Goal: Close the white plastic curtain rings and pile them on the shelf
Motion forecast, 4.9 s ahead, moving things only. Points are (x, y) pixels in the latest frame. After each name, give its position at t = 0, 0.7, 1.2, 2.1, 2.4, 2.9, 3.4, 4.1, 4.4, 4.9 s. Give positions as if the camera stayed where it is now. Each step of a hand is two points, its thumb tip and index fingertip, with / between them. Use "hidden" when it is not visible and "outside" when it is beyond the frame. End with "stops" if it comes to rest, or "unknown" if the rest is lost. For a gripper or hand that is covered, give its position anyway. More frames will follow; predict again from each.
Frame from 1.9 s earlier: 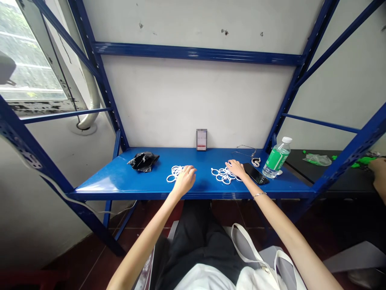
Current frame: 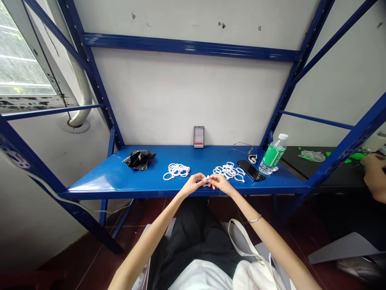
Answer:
white plastic curtain ring: (206, 180) (206, 183) (208, 181) (175, 166) hidden hidden hidden hidden hidden hidden
white plastic curtain ring: hidden hidden hidden hidden (224, 177) (210, 175) (207, 179) (207, 183) stops
left hand: (208, 180)/(206, 181) (208, 178)/(210, 187) (206, 176)/(201, 185) (181, 167)/(180, 169) (182, 167)/(182, 168) (205, 177)/(206, 175) (208, 179)/(208, 183) (209, 181)/(207, 188) (209, 181)/(207, 187) (211, 178)/(205, 187)
right hand: (208, 180)/(206, 182) (206, 180)/(209, 187) (210, 176)/(213, 184) (223, 173)/(221, 174) (222, 178)/(223, 179) (213, 179)/(210, 181) (210, 180)/(208, 177) (208, 182)/(209, 183) (208, 182)/(209, 183) (209, 178)/(210, 187)

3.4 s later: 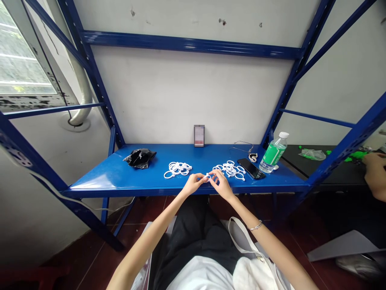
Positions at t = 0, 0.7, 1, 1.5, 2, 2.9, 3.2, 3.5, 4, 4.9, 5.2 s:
white plastic curtain ring: (207, 177) (207, 181) (207, 182) (209, 183) (208, 180) (179, 161) (178, 164) (179, 165) hidden hidden hidden
white plastic curtain ring: hidden hidden hidden hidden hidden (217, 173) (217, 173) (217, 173) (209, 172) (206, 178) (206, 180)
left hand: (209, 177)/(209, 181) (209, 180)/(207, 187) (209, 179)/(208, 185) (211, 176)/(206, 186) (208, 174)/(204, 184) (182, 163)/(183, 166) (181, 165)/(182, 167) (183, 165)/(184, 165) (195, 167)/(195, 167) (208, 178)/(208, 181) (208, 178)/(207, 183)
right hand: (210, 178)/(208, 175) (208, 180)/(209, 181) (209, 180)/(209, 181) (210, 176)/(211, 185) (212, 174)/(215, 183) (221, 171)/(216, 168) (220, 172)/(217, 173) (219, 172)/(216, 174) (213, 176)/(208, 177) (209, 176)/(207, 176) (208, 178)/(207, 178)

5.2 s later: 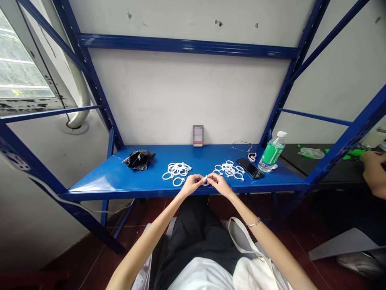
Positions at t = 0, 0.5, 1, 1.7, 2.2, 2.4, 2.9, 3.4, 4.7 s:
white plastic curtain ring: (205, 180) (206, 182) (206, 183) (206, 184) (206, 179) (200, 172) (177, 166) hidden hidden
white plastic curtain ring: (217, 172) (217, 172) (217, 172) (217, 172) (217, 172) (217, 172) (217, 172) (216, 174) (206, 181)
left hand: (207, 179)/(207, 183) (208, 178)/(207, 184) (209, 178)/(207, 186) (209, 178)/(203, 187) (206, 177)/(206, 183) (201, 172)/(201, 175) (181, 166)/(182, 167) (183, 170)/(182, 167) (207, 183)/(210, 180)
right hand: (207, 178)/(206, 179) (207, 179)/(207, 182) (207, 179)/(209, 184) (208, 179)/(212, 185) (211, 175)/(209, 180) (211, 175)/(206, 173) (220, 172)/(217, 172) (220, 175)/(217, 177) (208, 182)/(207, 180)

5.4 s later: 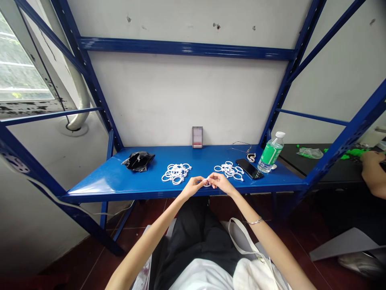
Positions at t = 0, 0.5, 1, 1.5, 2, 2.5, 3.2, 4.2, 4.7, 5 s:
white plastic curtain ring: (206, 182) (206, 182) (206, 182) (206, 184) (206, 180) (197, 170) (175, 167) hidden hidden hidden
white plastic curtain ring: (218, 168) (218, 168) (218, 168) (218, 168) (218, 168) (218, 168) (212, 175) (207, 181) stops
left hand: (208, 180)/(209, 184) (207, 180)/(205, 185) (208, 178)/(204, 185) (209, 176)/(205, 188) (208, 175)/(200, 185) (199, 173)/(199, 179) (180, 168)/(180, 170) (203, 181)/(204, 181) stops
right hand: (207, 179)/(208, 181) (207, 182)/(207, 181) (207, 179)/(208, 186) (208, 178)/(209, 186) (210, 175)/(215, 185) (211, 175)/(206, 172) (214, 178)/(208, 178) (212, 181)/(206, 184) (211, 181)/(205, 184) (208, 182)/(201, 184)

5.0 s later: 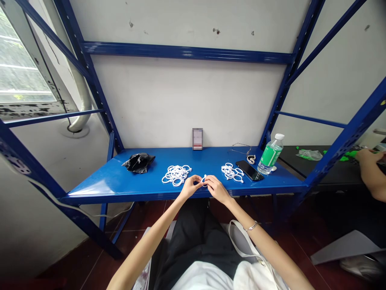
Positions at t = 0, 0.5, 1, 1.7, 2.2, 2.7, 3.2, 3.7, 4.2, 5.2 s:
left hand: (205, 182)/(203, 181) (206, 183)/(205, 185) (207, 184)/(207, 188) (206, 182)/(207, 189) (205, 182)/(206, 189) (205, 182)/(206, 189) (205, 182)/(206, 188) (206, 182)/(207, 187) (206, 179)/(207, 186) (204, 173)/(202, 180)
right hand: (208, 184)/(201, 186) (209, 182)/(206, 180) (207, 182)/(205, 183) (235, 166)/(232, 165) (240, 165)/(236, 163) (239, 166)/(240, 161) (241, 164)/(244, 158) (205, 183)/(204, 184) (206, 181)/(206, 182) (205, 172)/(206, 177)

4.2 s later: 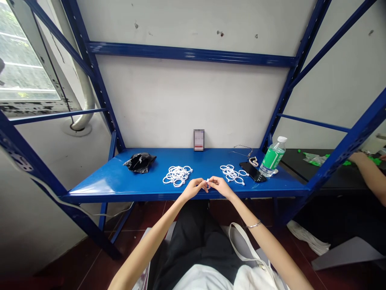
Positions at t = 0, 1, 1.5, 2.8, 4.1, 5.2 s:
white plastic curtain ring: (207, 183) (204, 178) (204, 178) (205, 177) (177, 170) hidden
white plastic curtain ring: (242, 172) (242, 172) (242, 172) (242, 172) (243, 172) (213, 178)
left hand: (207, 181)/(208, 187) (205, 174)/(203, 181) (205, 175)/(201, 182) (205, 171)/(198, 180) (181, 171)/(181, 174) (193, 173)/(196, 172)
right hand: (207, 183)/(207, 184) (207, 173)/(207, 179) (206, 174)/(208, 180) (209, 172)/(212, 180) (248, 174)/(244, 175) (215, 184)/(212, 179)

